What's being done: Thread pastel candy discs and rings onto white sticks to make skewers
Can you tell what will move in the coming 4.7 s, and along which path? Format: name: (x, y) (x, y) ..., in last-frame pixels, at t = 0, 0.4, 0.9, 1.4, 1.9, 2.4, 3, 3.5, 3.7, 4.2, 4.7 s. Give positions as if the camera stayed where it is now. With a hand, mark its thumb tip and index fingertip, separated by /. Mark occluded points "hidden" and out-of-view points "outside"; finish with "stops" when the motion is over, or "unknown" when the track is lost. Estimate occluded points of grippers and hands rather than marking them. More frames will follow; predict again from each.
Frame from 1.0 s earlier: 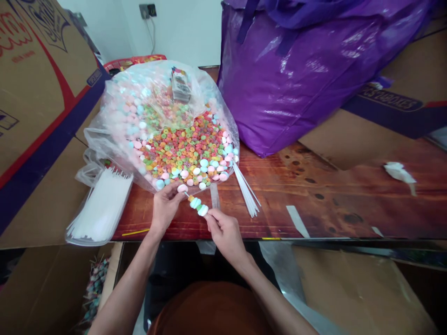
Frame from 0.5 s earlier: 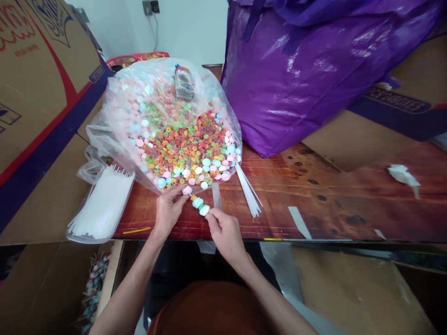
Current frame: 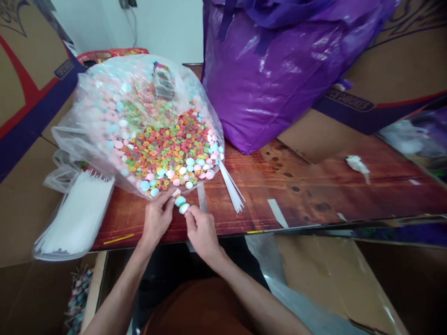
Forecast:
white stick skewer with blue and green candies: (182, 205) (183, 201) (244, 183) (261, 180) stops
white stick skewer with pink candies: hidden hidden hidden hidden hidden (198, 190) (187, 193) (192, 200) (191, 203) (185, 205) (181, 209)
pink candy disc: (176, 193) (175, 189) (236, 170) (254, 167) stops
blue and pink candy disc: hidden hidden hidden hidden hidden hidden (169, 193) (175, 196) (173, 195) (173, 193) (177, 198)
left hand: (174, 197)/(177, 188) (176, 194)/(174, 183) (179, 187)/(178, 181) (188, 163)/(192, 158) (168, 173)/(167, 167) (177, 185)/(184, 180) (170, 197)/(172, 192) (175, 196)/(182, 191) (176, 195)/(178, 191) (176, 196)/(177, 188) (174, 200)/(181, 193)
right hand: (189, 211)/(186, 220) (189, 209)/(188, 221) (251, 194)/(244, 199) (236, 181)/(233, 179) (234, 180)/(232, 183) (206, 198)/(202, 201) (197, 203)/(193, 206) (205, 211)/(198, 212) (203, 214)/(197, 217) (196, 216)/(186, 209) (186, 214)/(176, 210)

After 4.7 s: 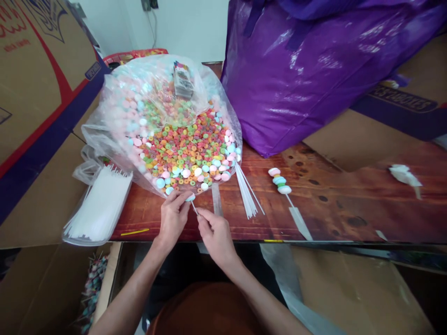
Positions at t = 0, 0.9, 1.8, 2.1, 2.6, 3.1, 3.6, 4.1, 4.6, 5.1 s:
white stick skewer with pink candies: (195, 208) (205, 197) (196, 204) (195, 203) (216, 195) (215, 196) (215, 197) (213, 198) (211, 198) (199, 203)
blue and pink candy disc: (191, 197) (205, 196) (196, 203) (195, 203) (217, 196) (215, 197) (215, 198) (213, 199) (212, 199) (201, 205)
orange candy ring: hidden (194, 187) (187, 194) (191, 198) (214, 190) (213, 191) (213, 192) (211, 193) (209, 194) (197, 200)
left hand: (188, 199)/(195, 192) (192, 187)/(193, 184) (186, 191)/(188, 191) (196, 197)/(185, 192) (199, 173)/(203, 167) (198, 178)/(202, 173) (186, 192)/(193, 189) (191, 190)/(197, 186) (194, 187)/(194, 180) (189, 187)/(186, 180)
right hand: (199, 215)/(189, 209) (214, 206)/(205, 203) (205, 212)/(198, 215) (204, 211)/(199, 217) (221, 200)/(217, 207) (220, 202)/(216, 210) (220, 203)/(216, 210) (219, 204)/(215, 210) (218, 206)/(214, 212) (207, 210)/(202, 217)

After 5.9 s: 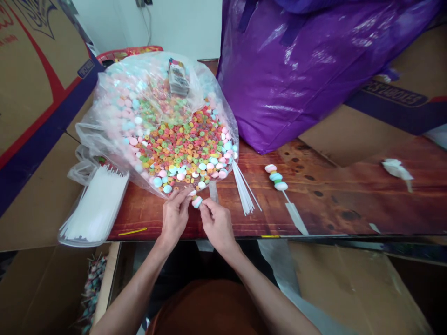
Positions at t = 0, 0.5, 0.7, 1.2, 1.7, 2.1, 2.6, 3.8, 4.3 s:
white stick skewer with pink candies: (196, 201) (206, 196) (205, 195) (198, 200) (198, 201) (198, 200) (195, 206) (203, 195) (205, 196)
blue and pink candy disc: (197, 202) (208, 198) (207, 198) (200, 202) (200, 203) (201, 203) (198, 208) (205, 198) (207, 198)
orange candy ring: (194, 197) (205, 193) (204, 193) (197, 197) (196, 198) (197, 197) (194, 203) hidden (204, 195)
pink and white candy disc: (192, 193) (201, 187) (201, 187) (192, 192) (192, 194) (193, 193) (188, 198) (199, 190) (201, 190)
yellow-green candy ring: hidden hidden hidden (185, 187) (185, 187) (188, 187) (184, 195) (196, 186) (198, 185)
left hand: (189, 195)/(194, 188) (184, 180)/(188, 175) (185, 184)/(188, 183) (189, 187)/(186, 180) (188, 187)/(184, 180) (185, 189)/(186, 185) (185, 192)/(184, 187) (181, 179)/(184, 176) (178, 182)/(178, 179)
right hand: (202, 204)/(200, 213) (214, 203)/(211, 211) (213, 203)/(209, 210) (206, 206)/(204, 215) (207, 208)/(204, 217) (207, 208)/(204, 217) (205, 211)/(204, 222) (210, 202)/(210, 213) (212, 203)/(211, 213)

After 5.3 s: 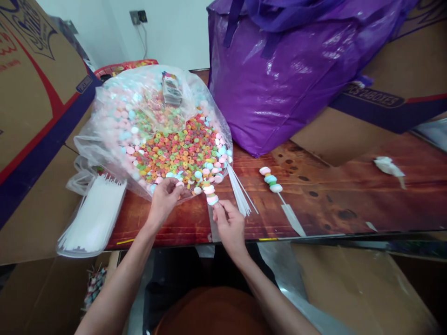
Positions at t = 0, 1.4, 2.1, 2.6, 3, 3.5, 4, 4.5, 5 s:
white stick skewer with pink candies: (211, 196) (206, 198) (191, 206) (192, 207) (192, 207) (203, 203) (269, 186) stops
blue and pink candy disc: (212, 199) (207, 201) (194, 210) (194, 211) (193, 211) (206, 206) (272, 190) stops
orange candy ring: (210, 195) (205, 196) (191, 205) (191, 206) (191, 206) (203, 203) (269, 186) stops
pink and white candy disc: (209, 190) (203, 192) (186, 201) (188, 202) (189, 202) (201, 200) (265, 182) stops
yellow-green candy ring: (207, 184) (201, 186) (183, 197) (185, 198) (188, 198) (198, 196) hidden hidden hidden
pale pink candy disc: (180, 185) (182, 195) (176, 190) (181, 193) (186, 194) (195, 193) (260, 175) (256, 176) (256, 176)
white and blue candy disc: hidden hidden hidden hidden hidden hidden (198, 192) (164, 191) (167, 201)
left hand: (186, 184)/(183, 185) (183, 197)/(183, 199) (181, 194)/(176, 186) (178, 193)/(181, 188) (184, 196)/(187, 191) (187, 193)/(190, 184) (196, 191)/(201, 190) (166, 193)/(166, 189) (165, 203)/(171, 200)
right hand: (216, 203)/(214, 215) (212, 205)/(212, 218) (200, 213)/(199, 222) (200, 214)/(199, 224) (199, 214)/(197, 224) (214, 209)/(212, 219) (275, 193)/(273, 189) (244, 188)/(242, 189) (216, 209)/(209, 206)

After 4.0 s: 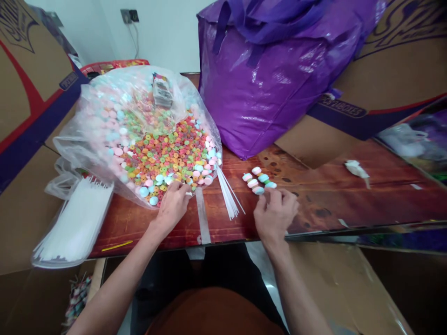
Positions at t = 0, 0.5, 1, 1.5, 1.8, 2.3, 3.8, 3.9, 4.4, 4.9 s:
white stick skewer with pale blue candies: hidden hidden (193, 196) (186, 207) (191, 199) (193, 197) (172, 211) (173, 211) (193, 199) (196, 200)
white and blue candy disc: (189, 194) (154, 194) (157, 204) (163, 196) (174, 200) (185, 208) (164, 200) (168, 200) (193, 199) (196, 200)
left hand: (187, 193)/(192, 192) (156, 195)/(156, 191) (154, 205)/(161, 202) (169, 197)/(166, 198) (177, 202)/(176, 201) (188, 208)/(186, 209) (167, 202)/(166, 197) (171, 203)/(170, 198) (179, 196)/(186, 195) (186, 196)/(194, 197)
right hand: (261, 194)/(260, 190) (233, 189)/(231, 190) (205, 210)/(200, 207) (197, 216)/(192, 220) (199, 210)/(195, 209) (191, 209)/(191, 210) (178, 217)/(168, 210) (178, 213)/(168, 208) (201, 207)/(193, 204) (204, 209)/(196, 207)

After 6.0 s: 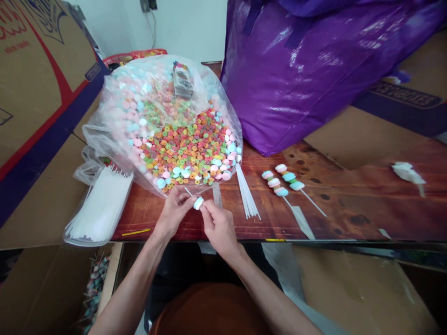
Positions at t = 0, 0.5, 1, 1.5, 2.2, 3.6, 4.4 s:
white stick skewer with pale blue candies: (198, 203) (204, 194) (205, 197) (201, 205) (197, 204) (209, 200) (217, 199)
white and blue candy disc: (198, 203) (205, 195) (206, 198) (203, 206) (197, 205) (210, 202) (218, 201)
reddish candy ring: (193, 198) (201, 191) (203, 193) (199, 202) (194, 200) (207, 198) (215, 197)
pale blue candy disc: hidden hidden hidden (187, 188) (192, 195) (204, 193) (212, 192)
left hand: (196, 195)/(187, 190) (187, 175)/(188, 168) (184, 176)/(185, 170) (191, 193)/(188, 184) (191, 199)/(195, 191) (192, 186)/(195, 180) (200, 188)/(207, 188)
right hand: (203, 206)/(200, 215) (210, 200)/(206, 207) (212, 202)/(207, 209) (208, 210)/(206, 219) (203, 209)/(201, 218) (216, 206)/(212, 213) (223, 205)/(219, 214)

